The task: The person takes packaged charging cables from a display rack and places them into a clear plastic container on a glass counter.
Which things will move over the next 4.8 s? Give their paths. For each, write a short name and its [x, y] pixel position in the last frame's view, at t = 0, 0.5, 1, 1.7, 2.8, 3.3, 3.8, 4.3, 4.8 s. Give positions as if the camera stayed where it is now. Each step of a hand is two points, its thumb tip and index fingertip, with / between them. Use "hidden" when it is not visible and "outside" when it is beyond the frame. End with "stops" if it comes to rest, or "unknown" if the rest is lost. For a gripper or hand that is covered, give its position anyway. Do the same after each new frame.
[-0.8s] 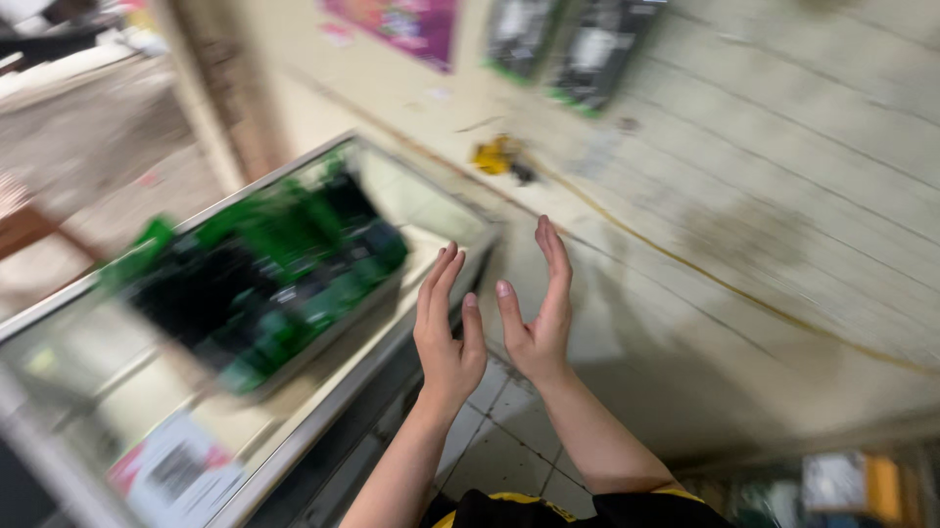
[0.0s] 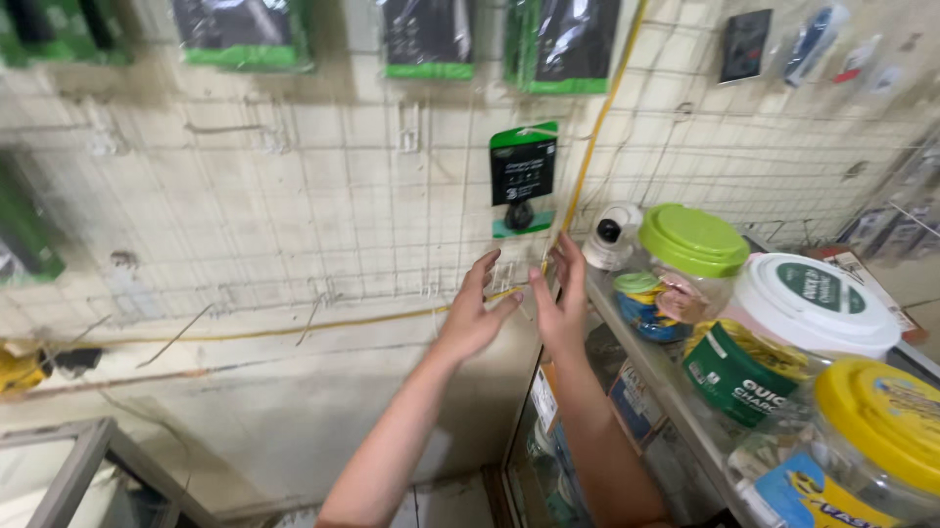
green and black charging cable packet: [523, 179] [523, 173] [534, 186] [564, 199] hidden hidden outside hidden hidden
left hand: [518, 298]/[494, 252] [513, 190]/[486, 173] [515, 165]/[502, 163] [543, 182]/[529, 166] unknown
right hand: [535, 271]/[564, 235] [537, 203]/[568, 178] [568, 219]/[569, 206] [588, 251]/[595, 236] outside outside outside outside outside

